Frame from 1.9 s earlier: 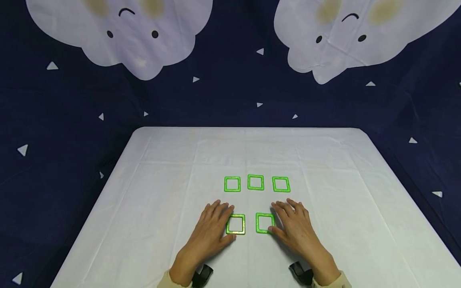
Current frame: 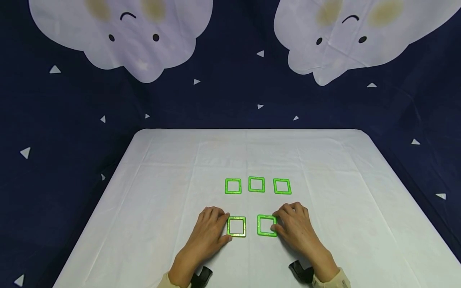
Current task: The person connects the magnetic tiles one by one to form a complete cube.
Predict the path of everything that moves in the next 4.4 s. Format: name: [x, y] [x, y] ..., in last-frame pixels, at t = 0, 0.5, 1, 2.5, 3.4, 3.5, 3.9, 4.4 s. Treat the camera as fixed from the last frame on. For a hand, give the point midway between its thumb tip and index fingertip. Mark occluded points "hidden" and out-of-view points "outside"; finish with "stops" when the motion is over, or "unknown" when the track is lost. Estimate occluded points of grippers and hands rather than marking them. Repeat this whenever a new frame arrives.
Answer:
green square magnetic tile: [236, 226] [238, 227] hidden [243, 227] [249, 230] stops
green square magnetic tile: [267, 226] [267, 226] [268, 225] [270, 218] [258, 209] [257, 209] [252, 212] [251, 214]
right hand: [274, 223] [274, 221] [275, 220] [277, 215] [267, 209] [265, 210] [260, 212] [259, 214]

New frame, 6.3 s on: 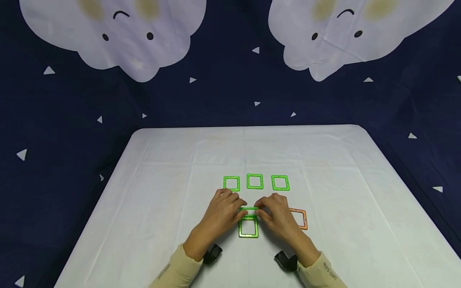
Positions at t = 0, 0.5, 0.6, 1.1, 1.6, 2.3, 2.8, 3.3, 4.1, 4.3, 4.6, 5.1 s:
green square magnetic tile: [249, 213] [249, 213] [248, 213] [245, 213] [241, 213] [238, 214] stops
left hand: [247, 209] [245, 209] [244, 210] [240, 210] [236, 213] [234, 216] stops
right hand: [256, 211] [255, 211] [255, 211] [269, 196] [285, 180] [285, 179] [286, 180] [289, 177] [291, 176] [291, 176] [289, 177] [286, 187]

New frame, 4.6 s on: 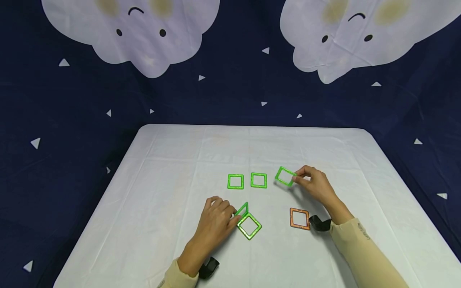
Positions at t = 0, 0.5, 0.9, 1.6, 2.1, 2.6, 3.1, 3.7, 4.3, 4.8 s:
green square magnetic tile: [241, 212] [242, 211] [241, 211] [242, 211] [243, 212] [243, 212] [244, 213] [246, 219] stops
green square magnetic tile: [285, 177] [282, 183] [273, 196] [264, 210] [259, 213] [258, 213] [258, 213] [258, 212] [257, 209] [255, 208]
left hand: [238, 215] [238, 215] [239, 213] [238, 213] [239, 214] [239, 214] [242, 214] [245, 212] [249, 205] [248, 205]
right hand: [295, 178] [291, 187] [282, 202] [272, 218] [267, 222] [265, 221] [264, 219] [265, 212] [264, 208] [262, 206]

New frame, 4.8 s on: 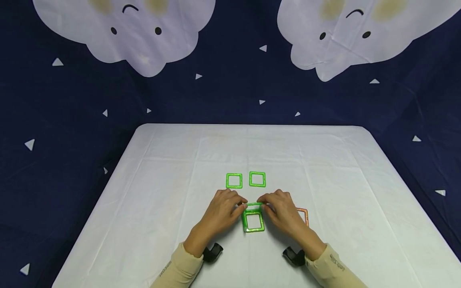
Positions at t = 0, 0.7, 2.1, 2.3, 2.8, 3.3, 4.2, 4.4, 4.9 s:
green square magnetic tile: [254, 208] [248, 207] [243, 210] stops
green square magnetic tile: [257, 179] [257, 179] [257, 179] [258, 179] [259, 179] [261, 180] [263, 186] [264, 189] [262, 201]
left hand: [247, 205] [243, 209] [240, 217] [239, 217] [239, 217] [239, 217] [241, 214] stops
right hand: [260, 205] [267, 192] [263, 178] [263, 178] [266, 177] [268, 176] [272, 187] [273, 192] [272, 206]

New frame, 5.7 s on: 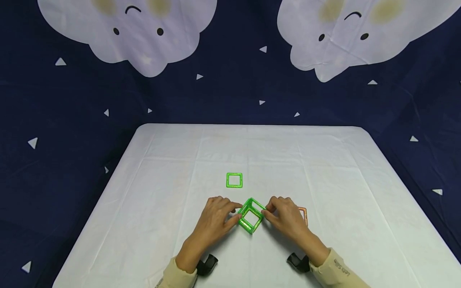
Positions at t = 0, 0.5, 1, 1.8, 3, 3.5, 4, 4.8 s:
green square magnetic tile: [258, 208] [258, 208] [258, 207] [254, 205] [250, 205] stops
right hand: [266, 213] [265, 213] [264, 210] [261, 207] [254, 178] [245, 174] [241, 177] [242, 178]

